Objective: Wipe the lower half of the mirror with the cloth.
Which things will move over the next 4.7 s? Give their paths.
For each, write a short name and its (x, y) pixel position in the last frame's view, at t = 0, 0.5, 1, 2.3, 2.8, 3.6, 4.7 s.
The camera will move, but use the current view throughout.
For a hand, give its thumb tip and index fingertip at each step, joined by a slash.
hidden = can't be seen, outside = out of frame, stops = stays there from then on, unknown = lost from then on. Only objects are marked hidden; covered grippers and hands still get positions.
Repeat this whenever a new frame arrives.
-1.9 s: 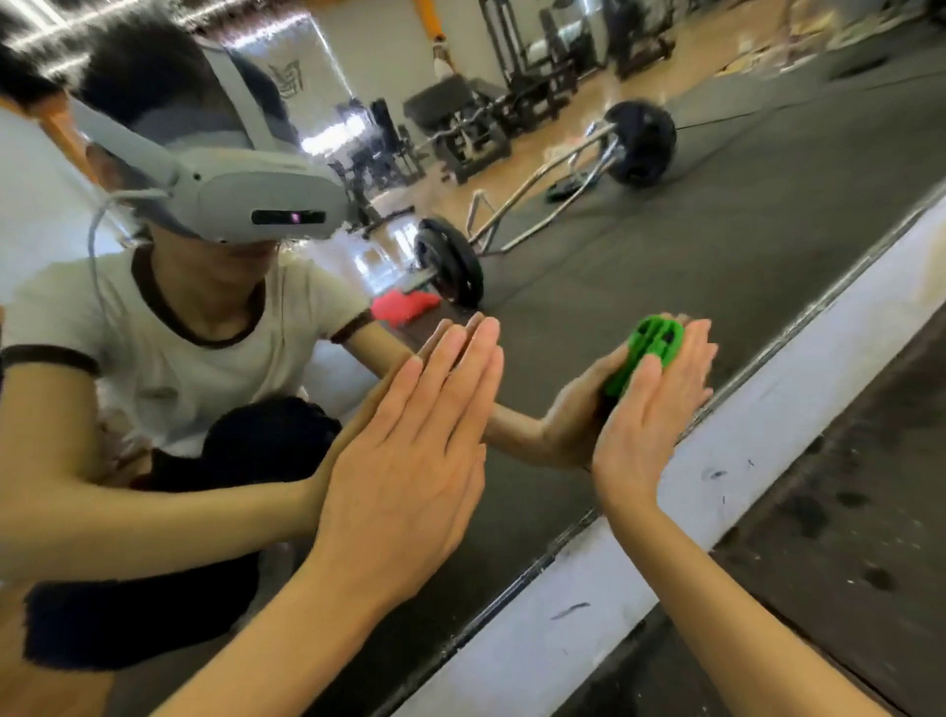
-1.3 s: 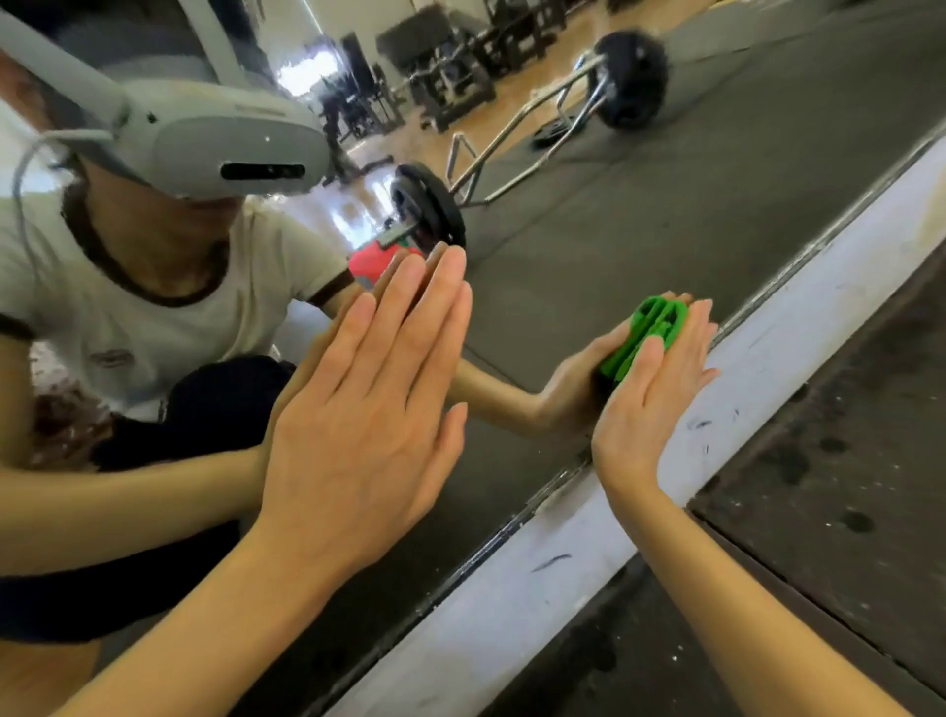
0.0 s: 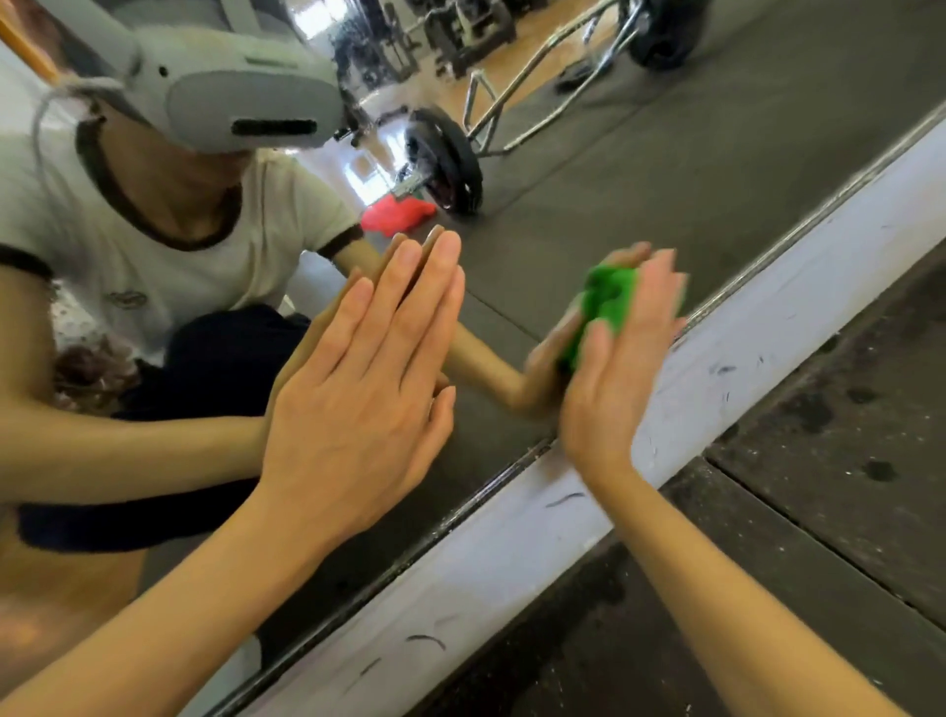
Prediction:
green cleaning cloth: (612, 306) (674, 274) (640, 308) (577, 368) (408, 378) (272, 471) (152, 666)
left hand: (444, 360)/(445, 245) (433, 362)/(446, 249) (314, 509)/(301, 415) (320, 506)/(293, 431) (210, 591)/(139, 531) (175, 611)/(71, 577) outside
right hand: (606, 313)/(642, 254) (666, 285)/(717, 252) (629, 324)/(678, 295) (558, 381)/(619, 359) (374, 406)/(411, 311) (306, 484)/(194, 494) (192, 673)/outside

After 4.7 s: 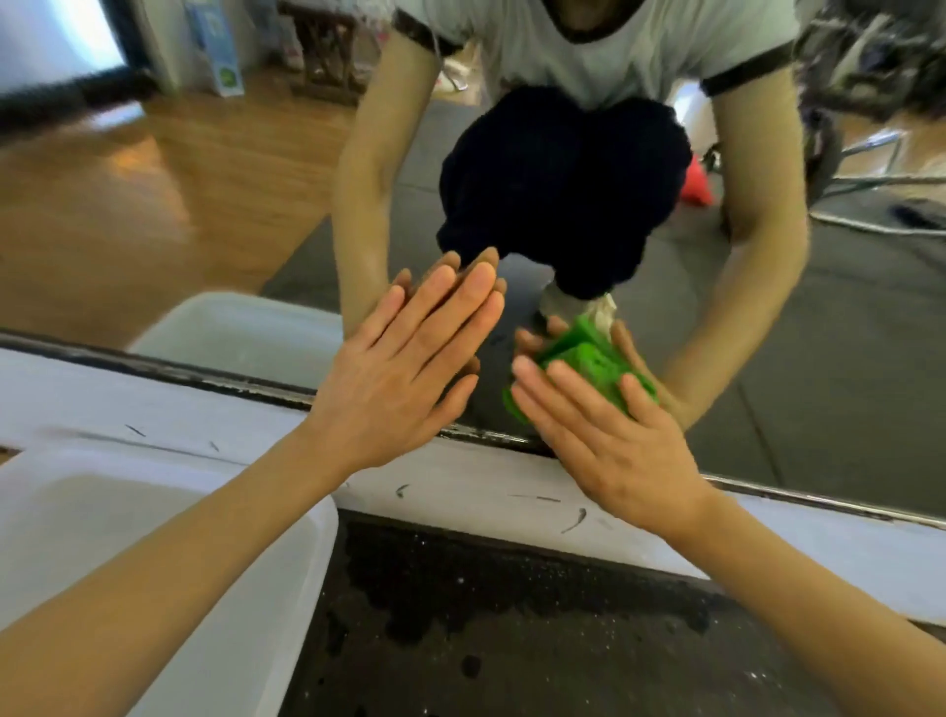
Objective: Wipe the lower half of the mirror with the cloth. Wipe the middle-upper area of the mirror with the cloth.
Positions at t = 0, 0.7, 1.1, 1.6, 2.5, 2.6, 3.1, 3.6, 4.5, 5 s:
green cleaning cloth: (584, 381) (512, 355) (466, 384) (397, 377) (140, 221) (291, 264) (232, 321) (174, 322) outside hidden
left hand: (470, 359)/(488, 283) (364, 343)/(338, 259) (348, 348)/(313, 255) (296, 345)/(235, 254) (171, 323)/(93, 236) (167, 320)/(107, 237) (113, 323)/(58, 237) (77, 327)/(46, 242) unknown
right hand: (567, 406)/(531, 362) (518, 384)/(457, 344) (469, 417)/(408, 382) (407, 423)/(346, 384) (167, 270)/(77, 197) (323, 312)/(235, 248) (255, 360)/(185, 320) (185, 371)/(132, 328) outside unknown

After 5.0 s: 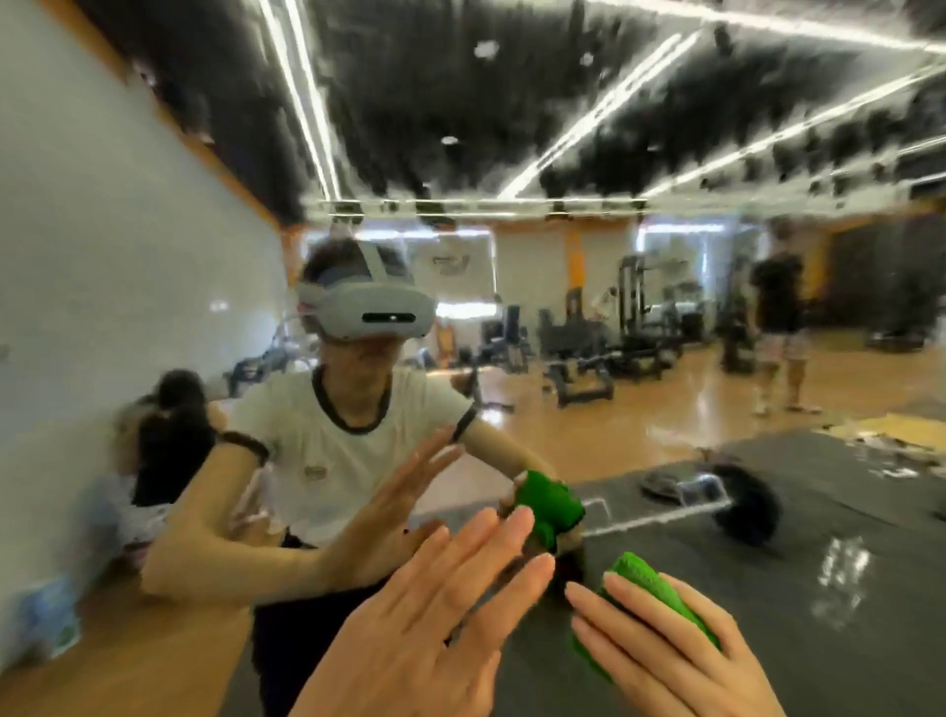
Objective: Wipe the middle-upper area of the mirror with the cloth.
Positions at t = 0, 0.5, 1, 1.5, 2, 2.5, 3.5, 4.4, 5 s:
green cleaning cloth: outside (782, 265) outside outside outside outside outside outside outside

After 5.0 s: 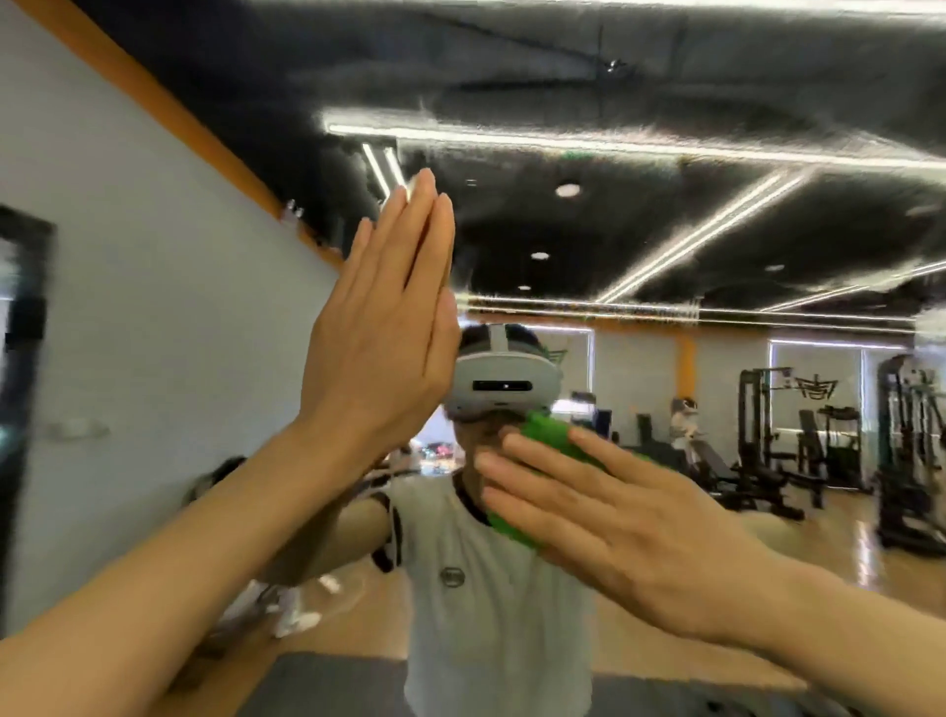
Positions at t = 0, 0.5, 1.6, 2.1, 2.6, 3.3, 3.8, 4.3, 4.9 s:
green cleaning cloth: (541, 466) (598, 399) (786, 224) (828, 188) (727, 185) (763, 76) (747, 181) (747, 292) (825, 354)
left hand: (442, 276)/(432, 184) (499, 296)/(514, 196) (568, 275)/(549, 185) (583, 280)/(576, 201) (644, 301)/(622, 209) (654, 303)/(617, 209) (657, 300)/(613, 207) (653, 298)/(614, 206) (646, 299)/(627, 216)
right hand: (547, 511)/(492, 458) (586, 442)/(556, 369) (755, 255)/(758, 180) (780, 221)/(780, 153) (683, 204)/(679, 141) (727, 94)/(732, 18) (718, 212)/(704, 148) (717, 320)/(704, 234) (813, 388)/(799, 302)

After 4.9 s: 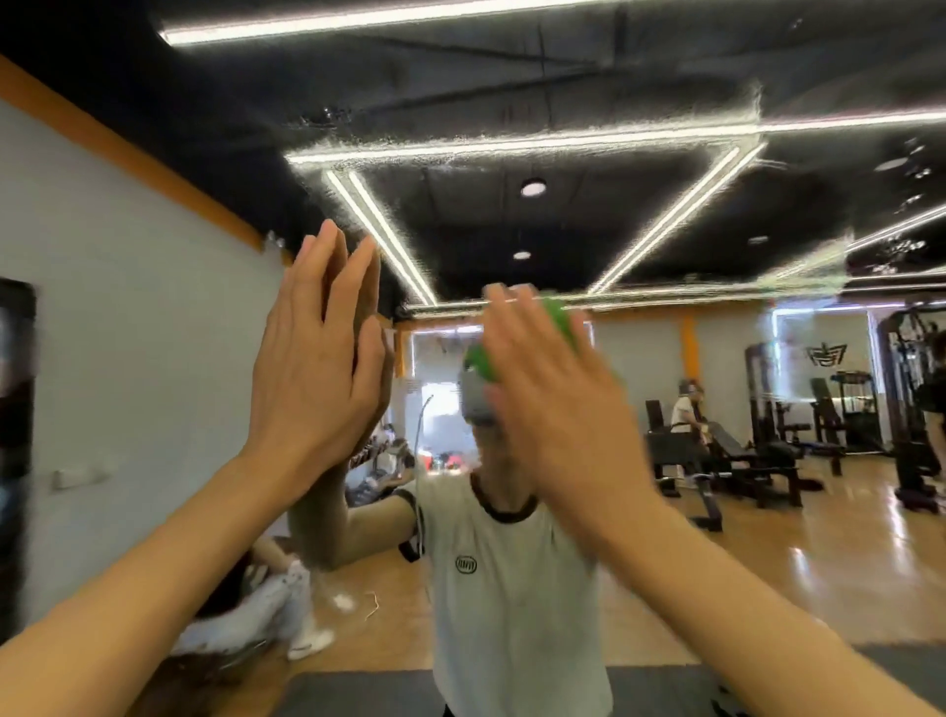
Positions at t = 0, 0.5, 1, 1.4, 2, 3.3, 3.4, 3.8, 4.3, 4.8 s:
green cleaning cloth: (526, 343) (582, 355) (601, 327) (775, 277) (660, 236) (915, 90) (922, 77) (908, 94) (923, 146) outside
left hand: (368, 313)/(354, 242) (479, 300)/(474, 233) (486, 304)/(471, 237) (489, 307)/(476, 242) (486, 304)/(473, 233) (602, 252)/(571, 176) (603, 252)/(573, 176) (609, 248)/(577, 170) (716, 247)/(683, 166) (722, 252)/(688, 170)
right hand: (517, 374)/(503, 300) (561, 393)/(554, 319) (578, 366)/(564, 297) (729, 289)/(749, 227) (616, 261)/(622, 207) (886, 86)/(912, 29) (862, 89)/(898, 32) (878, 92)/(907, 25) (902, 163)/(905, 99) (931, 275)/outside

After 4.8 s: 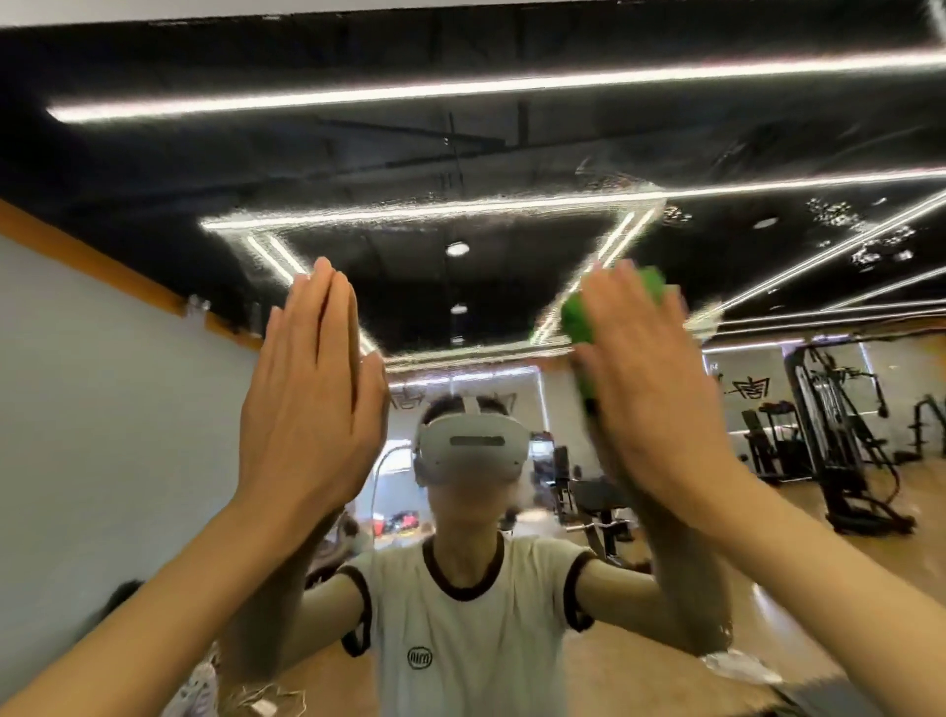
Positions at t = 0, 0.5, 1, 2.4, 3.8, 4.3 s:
green cleaning cloth: (615, 315) (618, 384) (647, 300) (592, 230) (892, 327) (898, 349)
left hand: (369, 347)/(335, 270) (373, 348)/(334, 271) (443, 333)/(407, 258) (532, 331)/(496, 253) (567, 342)/(528, 262) (569, 344)/(526, 267)
right hand: (593, 356)/(587, 283) (593, 433)/(589, 350) (622, 329)/(611, 267) (575, 264)/(558, 214) (877, 314)/(885, 266) (871, 345)/(888, 289)

